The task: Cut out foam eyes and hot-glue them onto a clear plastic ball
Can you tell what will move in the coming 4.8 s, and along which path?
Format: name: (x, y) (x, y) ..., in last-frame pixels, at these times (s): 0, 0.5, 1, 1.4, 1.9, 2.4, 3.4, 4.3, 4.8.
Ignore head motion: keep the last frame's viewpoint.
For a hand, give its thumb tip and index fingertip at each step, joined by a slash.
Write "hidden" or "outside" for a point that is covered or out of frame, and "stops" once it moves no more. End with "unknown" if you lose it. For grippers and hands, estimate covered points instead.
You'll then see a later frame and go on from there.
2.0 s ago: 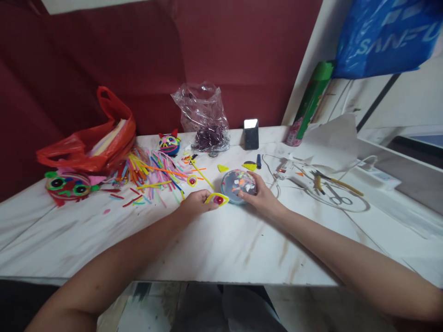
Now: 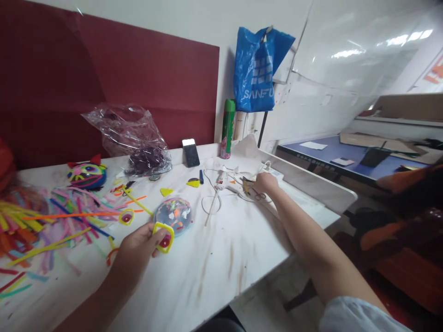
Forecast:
yellow foam eye with red pupil: (163, 237) (167, 239) (149, 238) (149, 239) (142, 233) (145, 234) (144, 233) (149, 235) (150, 234)
small metal scissors: (255, 191) (246, 180) (164, 234) (167, 235) (170, 235) stops
left hand: (166, 229)/(165, 239) (172, 232)/(171, 239) (152, 229)/(156, 230) (149, 231)/(152, 230) (142, 229)/(146, 227) (144, 229)/(150, 227) (144, 227)/(147, 228) (147, 230)/(151, 231) (148, 229)/(151, 230)
right hand: (253, 186)/(256, 183) (248, 183)/(248, 183) (160, 225)/(168, 237) (162, 254)/(177, 243) (169, 251)/(182, 246) (171, 253)/(190, 241) (166, 255)/(189, 243) (170, 255)/(192, 237) (172, 253)/(192, 239)

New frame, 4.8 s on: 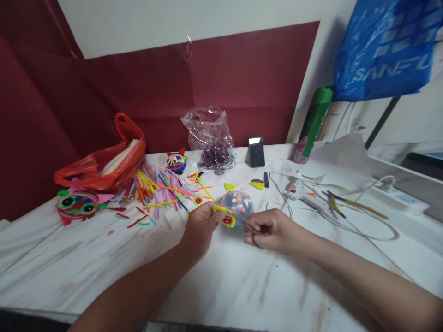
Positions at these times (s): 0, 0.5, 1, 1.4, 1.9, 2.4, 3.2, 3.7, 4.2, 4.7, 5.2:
yellow foam eye with red pupil: (225, 217) (226, 218) (226, 218) (228, 219) (227, 218) (229, 221) (231, 222) (232, 225) (233, 227) (225, 218) (232, 220)
small metal scissors: (248, 227) (249, 228) (249, 226) (249, 226) (251, 227) (251, 228) (250, 227) (249, 228) (250, 228) (276, 208) (317, 227)
left hand: (225, 212)/(226, 214) (226, 213)/(226, 215) (226, 213)/(226, 213) (227, 215)/(228, 215) (228, 215)/(227, 213) (231, 218)/(229, 215) (233, 221)/(232, 219) (235, 222)/(233, 223) (238, 225)/(236, 227) (226, 208)/(225, 212) (231, 210)/(225, 212)
right hand: (244, 241)/(264, 237) (244, 239)/(261, 238) (245, 240)/(263, 239) (244, 242)/(260, 239) (246, 240)/(264, 239) (247, 240)/(263, 239) (246, 239)/(258, 241) (245, 240)/(260, 240) (246, 241)/(255, 242) (276, 218)/(282, 214) (321, 237)/(325, 235)

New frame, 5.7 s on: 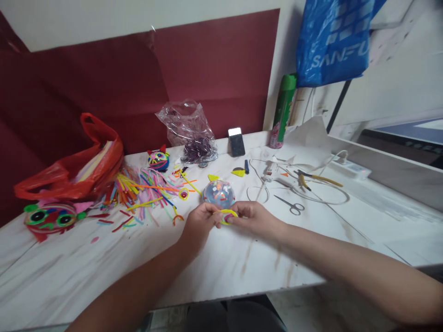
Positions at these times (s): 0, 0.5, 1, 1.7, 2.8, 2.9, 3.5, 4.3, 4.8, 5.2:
yellow foam eye with red pupil: (228, 217) (264, 173) (248, 186) (214, 214) (217, 213) (215, 211) (207, 210) (211, 210) (211, 209) (219, 213)
clear plastic ball with colorful filling: (219, 197) (217, 195) (204, 204) (203, 208) stops
left hand: (222, 213)/(216, 214) (222, 202)/(209, 179) (206, 221)/(196, 188) (210, 225)/(199, 193) (215, 219)/(202, 195) (213, 217)/(200, 195) (206, 214)/(196, 193) (210, 215)/(198, 194) (210, 212)/(197, 194) unknown
right hand: (224, 223)/(230, 222) (261, 171)/(266, 176) (246, 186)/(251, 189) (213, 217)/(216, 216) (215, 217)/(216, 214) (216, 217)/(218, 211) (216, 217)/(220, 216) (216, 211)/(224, 215) (220, 205)/(221, 210) (219, 210)/(224, 210)

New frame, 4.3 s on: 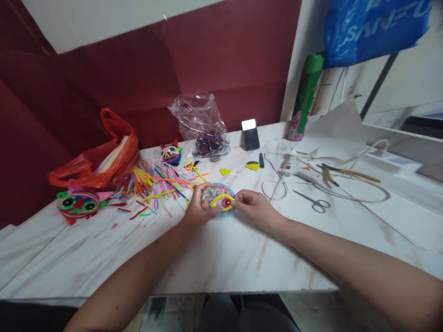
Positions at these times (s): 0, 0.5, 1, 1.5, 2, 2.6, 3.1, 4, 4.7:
yellow foam eye with red pupil: (223, 202) (224, 201) (231, 205) (234, 197) (231, 198) (230, 205) (229, 206) (234, 202) (229, 202)

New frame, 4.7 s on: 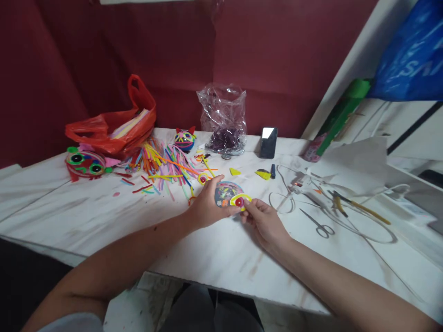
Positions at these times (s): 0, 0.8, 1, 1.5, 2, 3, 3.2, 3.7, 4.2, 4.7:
yellow foam eye with red pupil: (240, 201) (221, 183) (223, 184) (227, 190) (232, 193) (221, 189) (220, 189) (218, 188) (221, 190) (224, 190)
clear plastic ball with colorful filling: (229, 196) (221, 194) (223, 195) (224, 197) (223, 196) (221, 195) (221, 194) (220, 194) (221, 194) (223, 196)
left hand: (236, 209)/(222, 177) (226, 183)/(215, 179) (226, 184)/(217, 180) (229, 189)/(220, 181) unknown
right hand: (243, 199)/(246, 212) (252, 193)/(253, 200) (249, 193)/(251, 199) (235, 188)/(241, 194) (239, 192)/(244, 205) (240, 203)/(232, 188) (234, 210)/(227, 190) (231, 215)/(226, 189) (233, 212)/(228, 191) (239, 208)/(233, 189)

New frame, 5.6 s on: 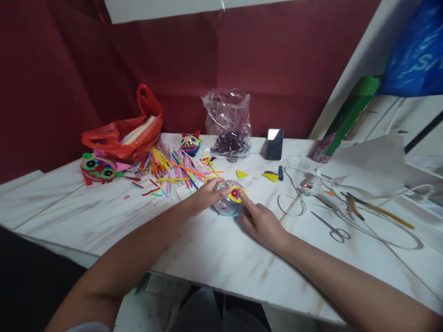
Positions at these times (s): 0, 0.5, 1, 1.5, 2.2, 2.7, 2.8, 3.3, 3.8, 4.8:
yellow foam eye with red pupil: (235, 194) (231, 194) (225, 192) (222, 191) (224, 190) (234, 185) (235, 185) (240, 193) (241, 195) hidden
left hand: (230, 189)/(227, 183) (231, 192)/(225, 183) (230, 191)/(223, 182) (229, 191)/(223, 181) (231, 191)/(224, 182) (239, 186)/(228, 182) (241, 185)/(229, 182) (243, 195)/(234, 184) (242, 206)/(234, 180) unknown
right hand: (243, 214)/(236, 190) (240, 214)/(233, 190) (252, 203)/(249, 181) (239, 218)/(231, 192) (239, 219)/(233, 190) (251, 204)/(249, 182) (256, 197)/(253, 182) (242, 203)/(238, 186) (243, 203)/(239, 189) (256, 195)/(252, 180)

